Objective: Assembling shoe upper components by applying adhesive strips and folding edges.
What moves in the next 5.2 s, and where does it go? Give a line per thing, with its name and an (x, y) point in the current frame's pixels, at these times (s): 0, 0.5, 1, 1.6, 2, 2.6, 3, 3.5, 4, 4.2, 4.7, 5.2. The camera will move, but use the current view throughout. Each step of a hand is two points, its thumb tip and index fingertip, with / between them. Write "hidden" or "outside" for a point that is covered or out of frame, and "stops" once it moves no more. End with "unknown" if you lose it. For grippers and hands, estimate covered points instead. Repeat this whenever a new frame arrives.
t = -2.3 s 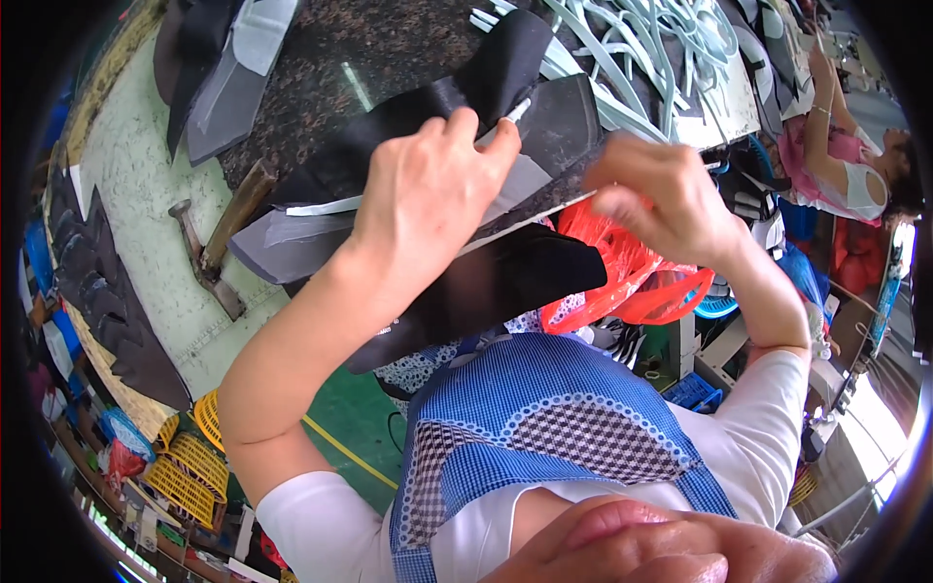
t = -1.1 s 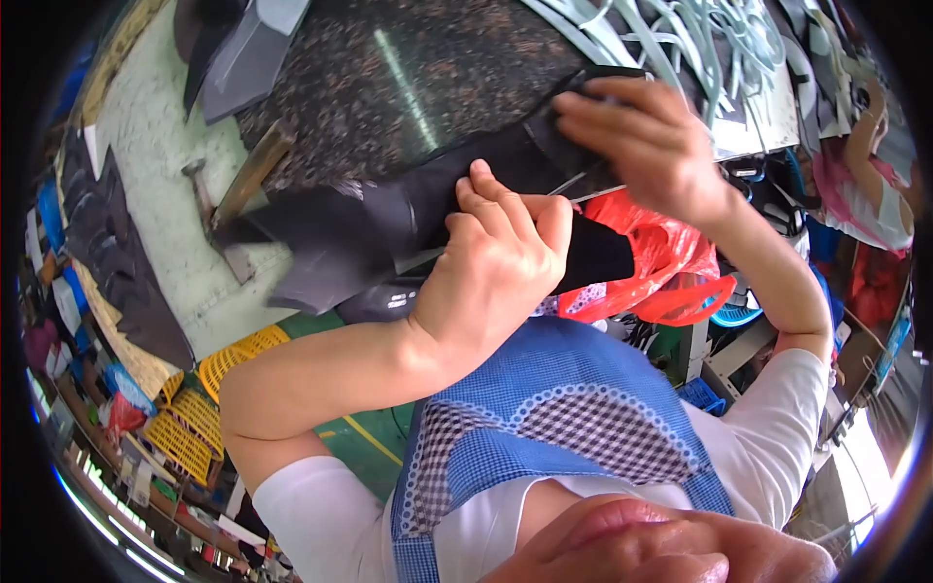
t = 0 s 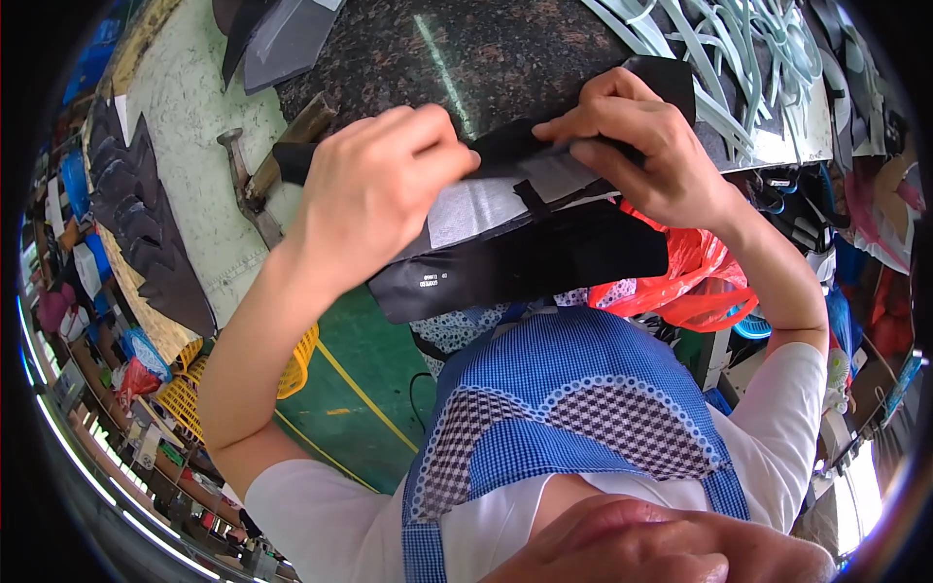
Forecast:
black shoe upper with grey lining: (493, 168) (503, 178) (484, 194) (511, 173) (517, 250) (539, 259) stops
black shoe upper with grey lining: (277, 32) (277, 32) (277, 32) (277, 32) (277, 32) outside (472, 118) (502, 155) (510, 151) (501, 162) (501, 146) (494, 137)
pale blue reinforcing strip: hidden hidden hidden hidden hidden hidden hidden (496, 196) (469, 183) (501, 171) (531, 140) (513, 134)
left hand: (454, 183)/(456, 153) (390, 186)/(392, 159) (373, 218)/(387, 183) (476, 280)/(501, 203) (480, 50)/(483, 23) outside (507, 210)/(543, 182) (457, 278)/(449, 243) (459, 260)/(463, 229) (463, 259)/(461, 215) (521, 223)/(529, 181) (484, 219)/(506, 161)
right hand: (580, 147)/(559, 123) (471, 208)/(452, 162) (523, 217)/(447, 186) (581, 205)/(545, 189) (556, 318)/(544, 303) (693, 25)/(717, 12) unknown

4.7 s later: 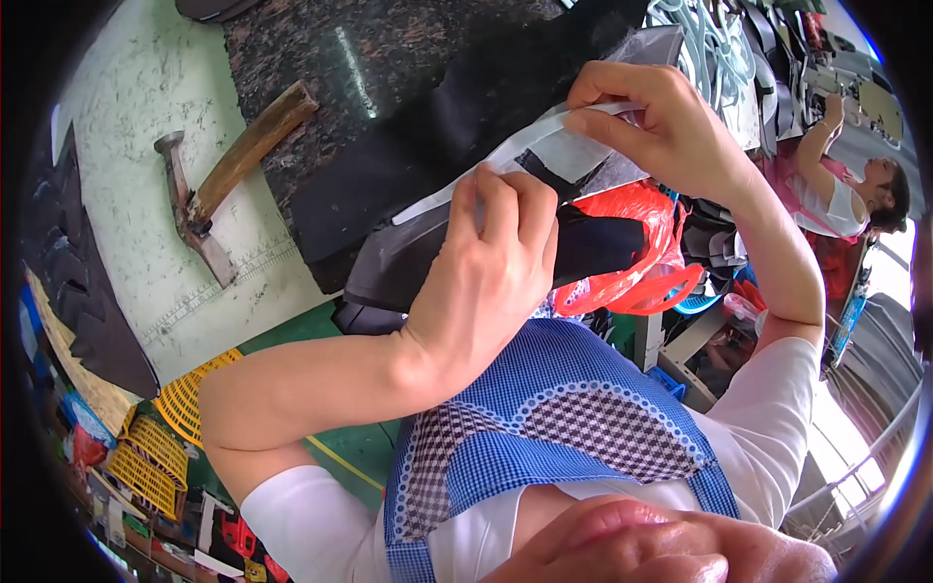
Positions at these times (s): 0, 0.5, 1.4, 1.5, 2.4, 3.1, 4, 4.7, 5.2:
black shoe upper with grey lining: (488, 153) (468, 148) (488, 130) (482, 125) (450, 166) (463, 175) (482, 169) hidden hidden
pale blue reinforcing strip: (513, 147) (493, 141) (515, 122) (504, 126) hidden hidden hidden hidden hidden
stack of long black shoe uppers: (576, 248) (576, 248) (576, 248) (576, 248) (576, 248) (576, 248) (576, 248) (476, 251) (472, 284)
left hand: (501, 232)/(508, 188) (467, 230)/(490, 168) (519, 95)/(507, 21) (492, 108)/(470, 52) (484, 156)/(486, 152) (336, 205)/(367, 159) (444, 275)/(473, 203) (448, 312)/(452, 283) (461, 308)/(457, 216)
right hand: (578, 123)/(579, 109) (597, 123)/(610, 118) (585, 162)/(588, 100) (591, 145)/(596, 91) (565, 162)/(553, 139) (466, 200)/(438, 154) (546, 206)/(517, 188) (504, 311)/(487, 295) (533, 313)/(532, 244)

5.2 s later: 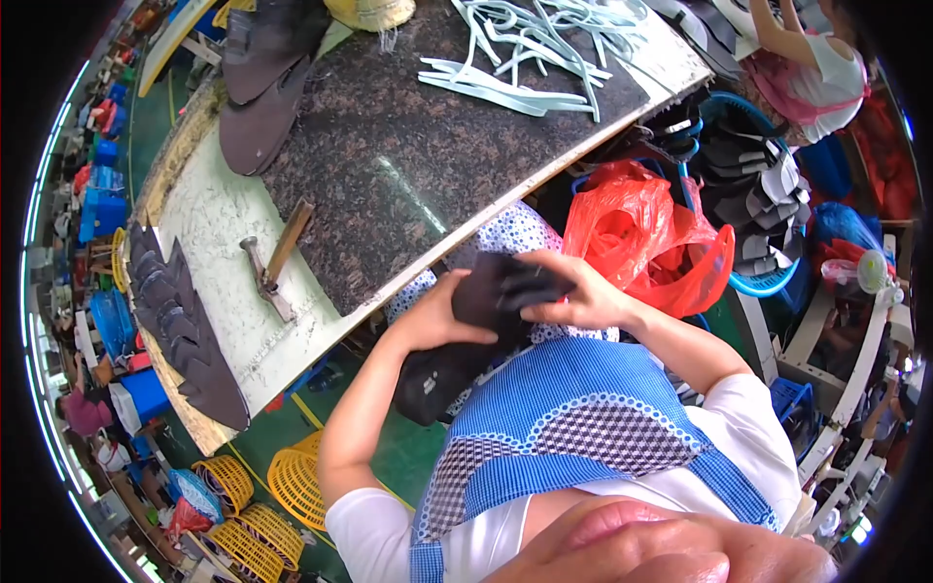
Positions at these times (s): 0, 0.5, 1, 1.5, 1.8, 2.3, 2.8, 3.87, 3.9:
stack of long black shoe uppers: (481, 313) (315, 345) (288, 210) (309, 102) (330, 114) (401, 79) outside outside outside
pale rubber band: hidden hidden hidden (393, 57) (423, 75) (415, 48) (408, 25) outside outside
left hand: (490, 342)/(474, 270) (300, 321)/(306, 274) (323, 209)/(355, 182) (343, 111)/(374, 86) (358, 105)/(396, 98) (412, 134)/(411, 97) (391, 18)/(391, 6) outside outside
right hand: (532, 321)/(512, 262) outside outside (407, 43)/(402, 38) (437, 74)/(434, 67) outside (509, 37)/outside outside outside

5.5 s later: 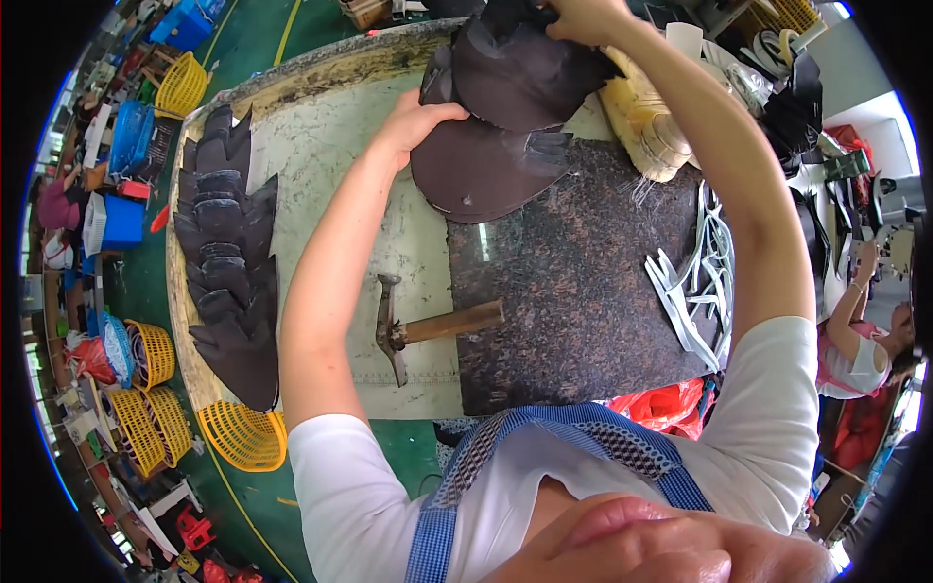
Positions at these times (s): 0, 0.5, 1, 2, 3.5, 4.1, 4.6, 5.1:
stack of dark rounded shoe vamps: (484, 168) (502, 129) (303, 227) (305, 215) stops
stack of dark rounded shoe vamps: (518, 70) (547, 107) (599, 184) (507, 157) (479, 140) stops
single dark rounded shoe vamp: hidden hidden hidden hidden (462, 312) (388, 372) (526, 469) (547, 413)
wooden-handled hammer: (426, 328) (426, 328) (426, 328) (625, 344) (585, 334) (585, 334) (585, 316) (709, 343)
pile of pale blue strips: (700, 277) (700, 277) (700, 277) (700, 277) (721, 253) (757, 269) (765, 288) (765, 288)
left hand: (470, 110)/(466, 104) (483, 98)/(480, 100) (276, 196)/(282, 166) (494, 127)/(480, 97) (427, 269)/(438, 229) (387, 331)/(406, 293) (524, 415)/(531, 400) (567, 357)/(578, 348)

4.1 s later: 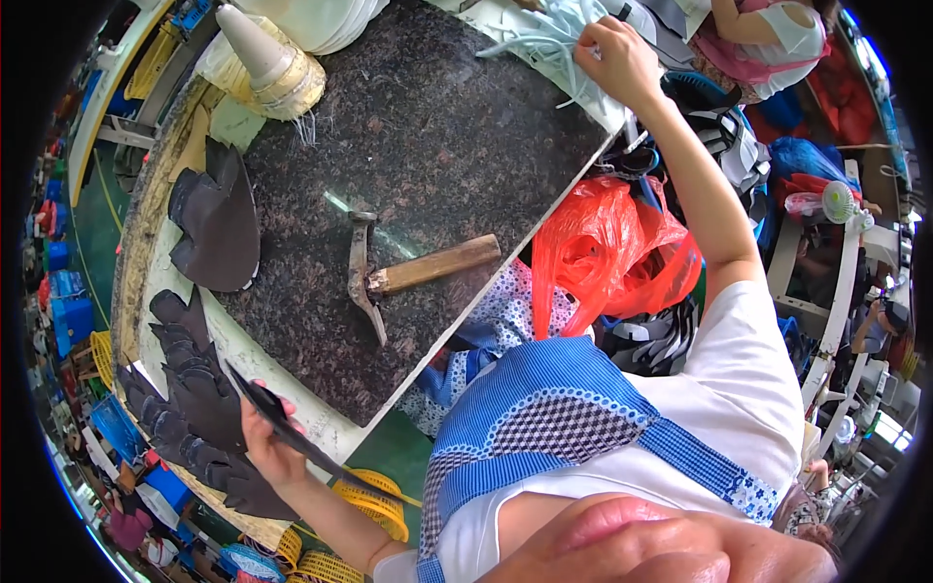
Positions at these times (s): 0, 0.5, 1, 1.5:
single dark rounded shoe vamp: (299, 437) (452, 437) (423, 377) (403, 379)
wooden-handled hammer: (411, 273) (391, 262) (509, 167) (510, 223)
left hand: (267, 414)/(265, 375) (400, 396)/(400, 376) (387, 318)/(390, 303) (380, 309)/(391, 293)
right hand: (579, 52)/(583, 43) (419, 274)/(402, 242) (501, 209)/(512, 212) (517, 261)/(504, 271)

